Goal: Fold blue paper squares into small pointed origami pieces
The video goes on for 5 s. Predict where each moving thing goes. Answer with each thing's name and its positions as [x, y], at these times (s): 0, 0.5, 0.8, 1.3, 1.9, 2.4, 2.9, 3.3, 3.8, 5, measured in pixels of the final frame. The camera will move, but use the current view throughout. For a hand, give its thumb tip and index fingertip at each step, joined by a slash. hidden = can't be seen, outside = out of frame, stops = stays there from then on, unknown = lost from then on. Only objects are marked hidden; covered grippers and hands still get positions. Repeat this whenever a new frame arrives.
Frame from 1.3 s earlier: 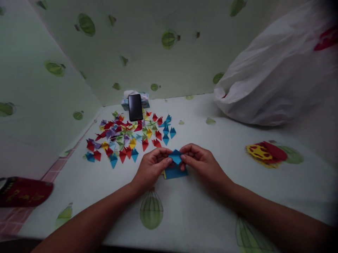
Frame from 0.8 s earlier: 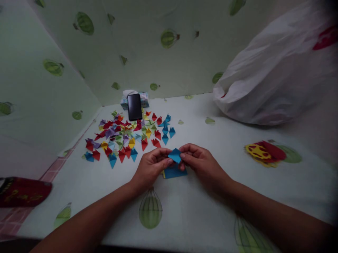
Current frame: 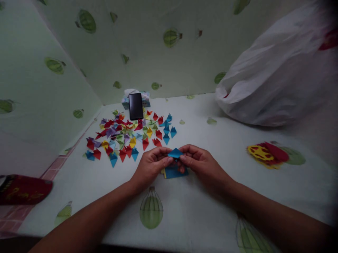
folded blue origami paper: [176, 153] [176, 154] [176, 156] [177, 156] [177, 156] [175, 158] [176, 161] [175, 158] [175, 159] [177, 165]
left hand: [175, 159]/[173, 153] [176, 159]/[173, 153] [175, 158]/[173, 154] [175, 158]/[176, 153] [176, 161]/[174, 153] [174, 158]/[172, 155] [177, 160]/[175, 159] [173, 156]/[172, 155] [176, 159]/[173, 156] [179, 165]/[177, 164]
right hand: [178, 156]/[177, 155] [178, 156]/[178, 154] [178, 157]/[178, 156] [179, 155]/[179, 155] [179, 156]/[179, 155] [176, 160]/[177, 157] [178, 159]/[179, 162] [177, 160]/[177, 159] [180, 158]/[179, 156] [181, 160]/[183, 165]

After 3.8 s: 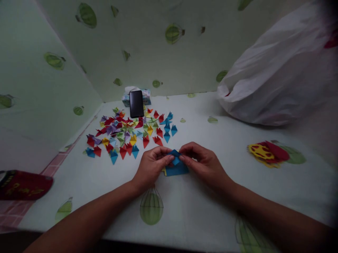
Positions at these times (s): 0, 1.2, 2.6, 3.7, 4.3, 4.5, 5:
folded blue origami paper: [175, 157] [178, 163] [178, 165] [179, 157] [177, 155] [179, 154] [176, 156]
left hand: [176, 156]/[174, 154] [179, 162]/[177, 161] [178, 161]/[176, 163] [176, 160]/[176, 156] [174, 156]/[174, 153] [176, 159]/[176, 152] [174, 155]/[170, 156]
right hand: [181, 156]/[180, 154] [181, 158]/[184, 163] [179, 158]/[185, 164] [180, 153]/[184, 160] [181, 157]/[181, 156] [183, 156]/[183, 153] [178, 158]/[179, 157]

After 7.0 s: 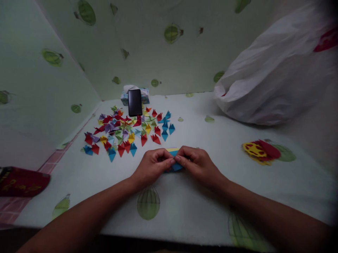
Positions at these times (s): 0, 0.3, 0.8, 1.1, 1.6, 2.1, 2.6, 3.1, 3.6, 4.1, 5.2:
folded blue origami paper: [176, 164] [173, 159] [174, 156] [174, 154] [174, 154] [176, 164] [173, 156] stops
left hand: [177, 161]/[172, 164] [174, 154]/[168, 159] [174, 155]/[170, 154] [171, 152]/[168, 150] [173, 154]/[167, 149] [177, 162]/[171, 166] [177, 158]/[172, 164] [179, 163]/[175, 170] [174, 155]/[172, 157] [173, 155]/[168, 150] [172, 154]/[170, 152]
right hand: [176, 157]/[182, 166] [174, 154]/[176, 160] [175, 154]/[178, 160] [176, 153]/[176, 147] [175, 155]/[176, 151] [176, 158]/[179, 166] [176, 156]/[179, 168] [179, 158]/[183, 170] [178, 154]/[182, 167] [178, 153]/[179, 149] [177, 154]/[179, 152]

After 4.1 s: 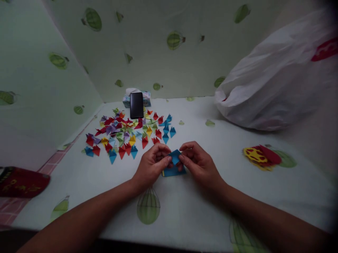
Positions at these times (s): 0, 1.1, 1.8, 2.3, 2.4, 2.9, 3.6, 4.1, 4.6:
left hand: [174, 158]/[169, 154] [173, 158]/[171, 155] [174, 156]/[172, 154] [176, 160]/[171, 158] [176, 159]/[170, 159] [175, 159]/[171, 159] [173, 157]/[172, 161] [174, 155]/[173, 157] [170, 151]/[171, 154]
right hand: [179, 157]/[180, 153] [177, 157]/[179, 156] [176, 156]/[177, 154] [176, 159]/[178, 160] [176, 158]/[178, 160] [178, 154]/[178, 160] [176, 156]/[177, 163] [176, 157]/[177, 158] [179, 158]/[178, 156]

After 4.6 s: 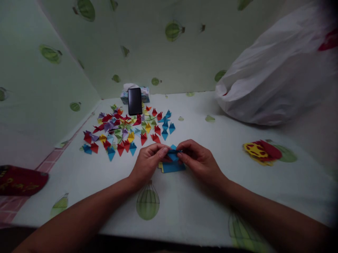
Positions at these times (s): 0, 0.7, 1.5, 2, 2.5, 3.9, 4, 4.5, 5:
folded blue origami paper: [173, 153] [174, 156] [174, 159] stops
left hand: [169, 148]/[171, 150] [175, 155]/[172, 154] [174, 156]/[172, 157] [175, 157]/[173, 157] [176, 159]/[173, 158] [174, 155]/[170, 150] [175, 155]/[169, 152] [174, 156]/[169, 153] [171, 157]/[169, 156]

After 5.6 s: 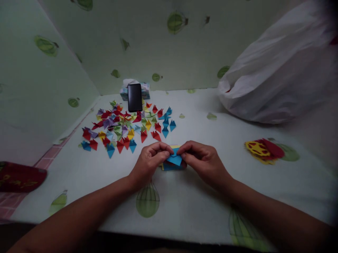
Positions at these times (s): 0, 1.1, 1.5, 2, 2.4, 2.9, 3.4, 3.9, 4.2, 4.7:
left hand: [171, 153]/[172, 153] [173, 153]/[167, 148] [175, 155]/[169, 148] [177, 153]/[173, 157] [175, 152]/[173, 159] [176, 155]/[174, 160] [177, 158]/[174, 158] [178, 157]/[175, 160] [177, 159]/[176, 159] [177, 159]/[174, 156]
right hand: [182, 155]/[179, 156] [177, 150]/[181, 158] [175, 153]/[180, 160] [176, 152]/[181, 160] [176, 153]/[182, 163] [176, 154]/[182, 163] [174, 155]/[183, 166] [175, 155]/[185, 166] [175, 156]/[186, 166] [175, 153]/[184, 165]

